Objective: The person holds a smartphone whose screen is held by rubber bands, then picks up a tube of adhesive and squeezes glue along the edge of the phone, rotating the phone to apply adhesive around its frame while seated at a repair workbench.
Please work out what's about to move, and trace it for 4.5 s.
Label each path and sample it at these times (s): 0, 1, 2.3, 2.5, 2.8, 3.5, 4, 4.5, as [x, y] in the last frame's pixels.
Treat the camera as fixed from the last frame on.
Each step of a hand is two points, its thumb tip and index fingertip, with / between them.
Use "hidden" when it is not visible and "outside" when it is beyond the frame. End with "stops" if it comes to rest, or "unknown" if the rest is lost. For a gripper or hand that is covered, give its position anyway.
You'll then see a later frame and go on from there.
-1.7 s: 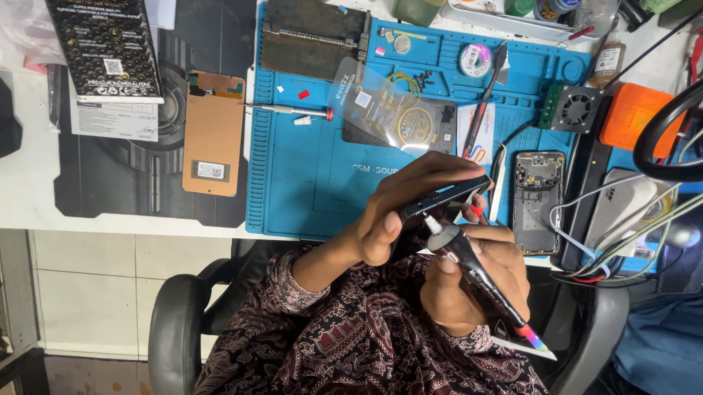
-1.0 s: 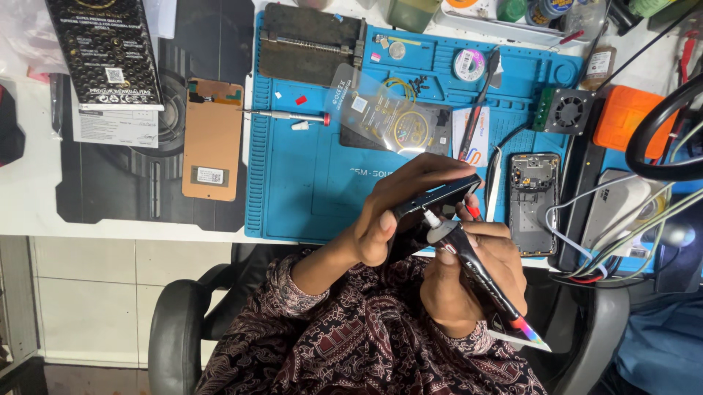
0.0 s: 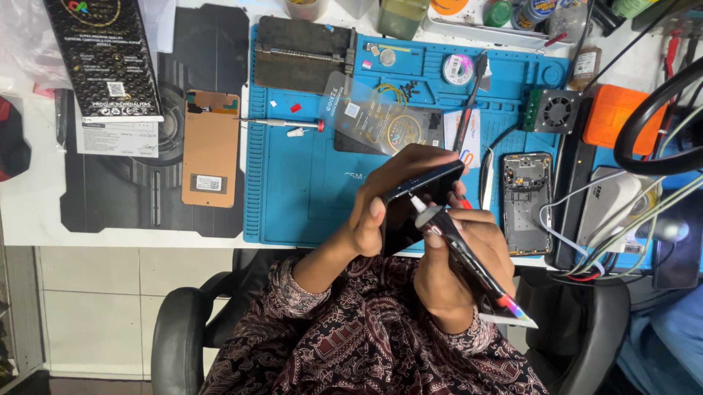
black adhesive tube: [467, 259] [472, 245] [471, 247] [471, 248] [465, 250] [460, 253] stops
right hand: [433, 232]/[449, 225] [435, 220]/[449, 212] [435, 221]/[450, 214] [434, 221]/[447, 215] [431, 223]/[442, 214] [424, 222]/[432, 214] [423, 225]/[433, 219] [422, 226]/[432, 222]

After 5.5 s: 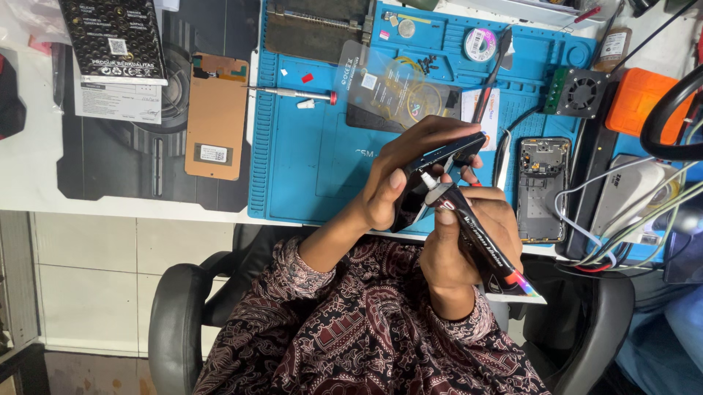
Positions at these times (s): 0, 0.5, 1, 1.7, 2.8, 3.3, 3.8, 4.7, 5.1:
black smartphone: [435, 176] [434, 175] [434, 174] [434, 173] [433, 173] [433, 174] [432, 173] [400, 151] [403, 178]
black adhesive tube: [478, 235] [474, 238] [469, 240] [468, 242] [465, 243] [464, 245] [461, 246] [526, 225] [551, 218]
left hand: [397, 171]/[469, 131] [396, 172]/[467, 134] [395, 169]/[467, 130] [396, 170]/[464, 131] [394, 171]/[467, 130] [394, 173]/[467, 132] [393, 172]/[465, 130] [325, 146]/[384, 80] [313, 175]/[379, 117]
right hand: [447, 208]/[455, 204] [440, 207]/[451, 205] [437, 211]/[448, 205] [433, 210]/[444, 205] [435, 212]/[446, 209] [434, 210]/[443, 206] [433, 211]/[443, 211] [527, 206]/[508, 170] [566, 205]/[545, 167]

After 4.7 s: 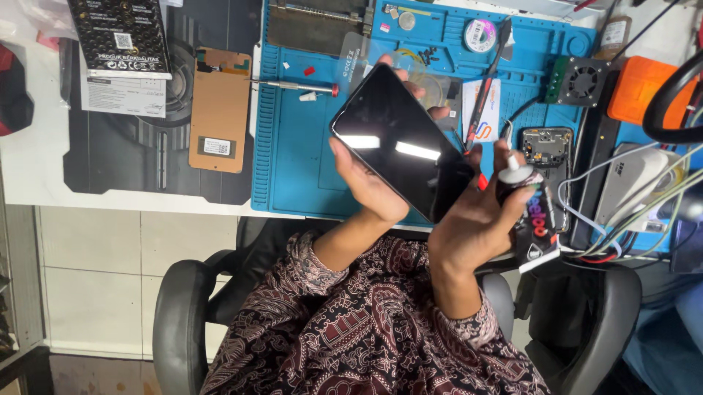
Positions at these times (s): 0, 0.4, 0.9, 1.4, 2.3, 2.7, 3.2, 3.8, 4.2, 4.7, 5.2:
black smartphone: [402, 143] [405, 167] [408, 205] [406, 150] [400, 101] [405, 103] [404, 103] [405, 104] [405, 105] [397, 103] [399, 102]
black adhesive tube: [529, 215] [554, 206] [623, 180] [552, 214] [463, 222] [455, 230] [459, 226] [461, 222] [456, 228] [504, 187] [518, 203]
left hand: [327, 137]/[385, 73] [315, 163]/[380, 104] [339, 141]/[444, 122] [343, 86]/[463, 80] [340, 77]/[454, 33] [346, 76]/[460, 35] [346, 75]/[461, 35] [347, 74]/[461, 34] [348, 76]/[460, 37] [344, 61]/[453, 32] [350, 60]/[448, 31]
right hand: [530, 196]/[510, 160] [569, 192]/[547, 155] [638, 156]/[620, 109] [536, 190]/[566, 161] [416, 202]/[431, 189] [410, 206]/[427, 194] [414, 199]/[431, 189] [418, 194]/[435, 184] [418, 198]/[434, 192] [551, 202]/[495, 162] [540, 182]/[503, 178]

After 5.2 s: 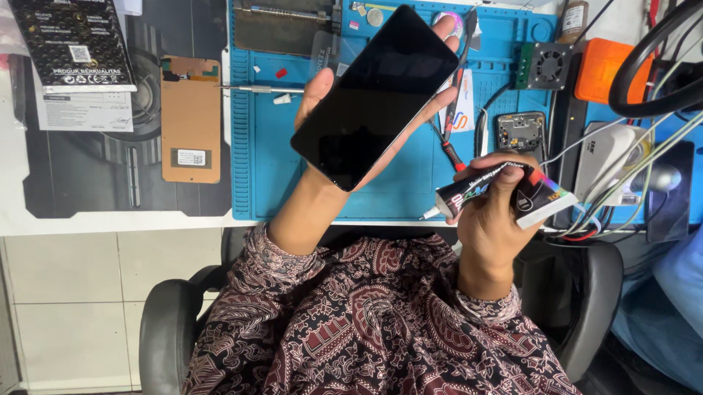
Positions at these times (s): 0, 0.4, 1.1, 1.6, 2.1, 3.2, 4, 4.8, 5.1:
black adhesive tube: [500, 189] [496, 188] [477, 189] [483, 182] [469, 195] [458, 199] [469, 191] [468, 200] [471, 200]
left hand: [322, 58]/[416, 24] [322, 55]/[416, 22] [321, 62]/[430, 28] [319, 66]/[429, 26] [319, 61]/[425, 28] [321, 64]/[427, 27] [323, 65]/[430, 34] [325, 67]/[436, 34] [324, 67]/[437, 36]
right hand: [518, 166]/[483, 166] [512, 173]/[492, 167] [465, 205]/[462, 172] [461, 170]/[464, 160] [442, 190]/[445, 172] [462, 207]/[443, 172] [473, 199]/[453, 164] [461, 185]/[455, 172] [462, 176]/[455, 168]

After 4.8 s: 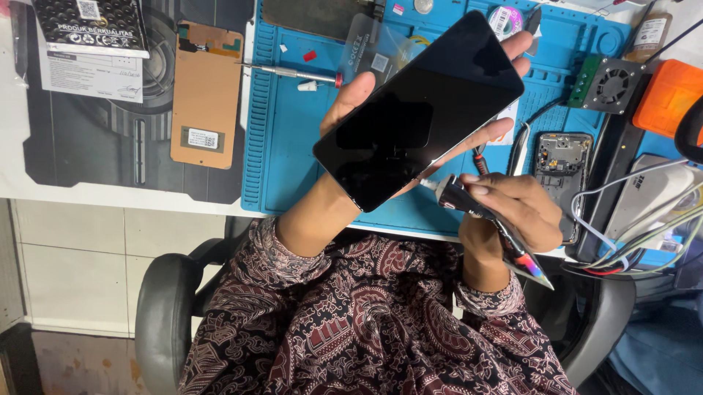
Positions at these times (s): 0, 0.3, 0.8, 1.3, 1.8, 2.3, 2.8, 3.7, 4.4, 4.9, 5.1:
black smartphone: [418, 112] [419, 115] [420, 117] [421, 119] [421, 122] [421, 124] [420, 123] [421, 126] stops
black adhesive tube: [492, 222] [495, 222] [508, 217] [510, 218] [509, 223] [515, 219] [513, 219] [519, 218] [524, 217] [521, 224] [532, 219]
left hand: [362, 64]/[492, 36] [361, 63]/[493, 38] [366, 56]/[490, 47] [366, 60]/[495, 51] [367, 68]/[499, 59] [364, 70]/[501, 57] [365, 69]/[499, 58] [368, 66]/[503, 59] [367, 67]/[503, 62] [368, 67]/[504, 63] [368, 68]/[498, 68]
right hand: [488, 206]/[482, 188] [490, 196]/[483, 184] [501, 191]/[498, 181] [509, 200]/[504, 183] [516, 208]/[509, 192] [508, 188]/[511, 186] [508, 181]/[508, 182] [523, 180]/[523, 183] [522, 180]/[524, 183] [521, 192]/[522, 188] [521, 176]/[525, 179]

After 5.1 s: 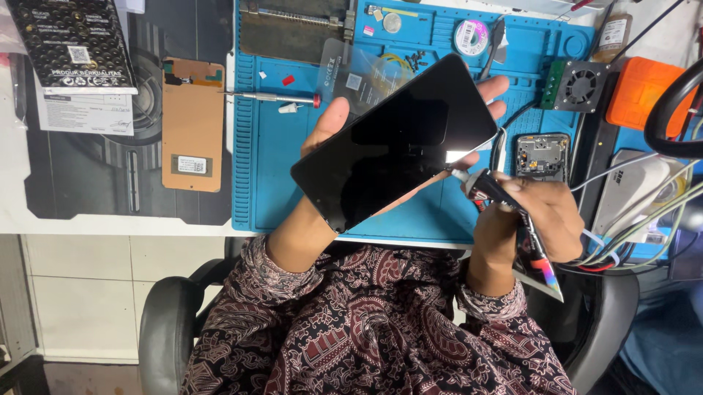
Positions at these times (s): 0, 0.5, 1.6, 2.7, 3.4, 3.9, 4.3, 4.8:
black adhesive tube: [517, 221] [516, 221] [524, 222] [541, 216] [540, 217] [542, 219] [555, 214] [557, 214]
right hand: [503, 179]/[508, 182] [512, 186]/[514, 189] [531, 175]/[537, 184] [533, 177]/[539, 176] [540, 186]/[546, 182] [538, 183]/[545, 177] [542, 179]/[543, 178] [545, 189]/[530, 174]

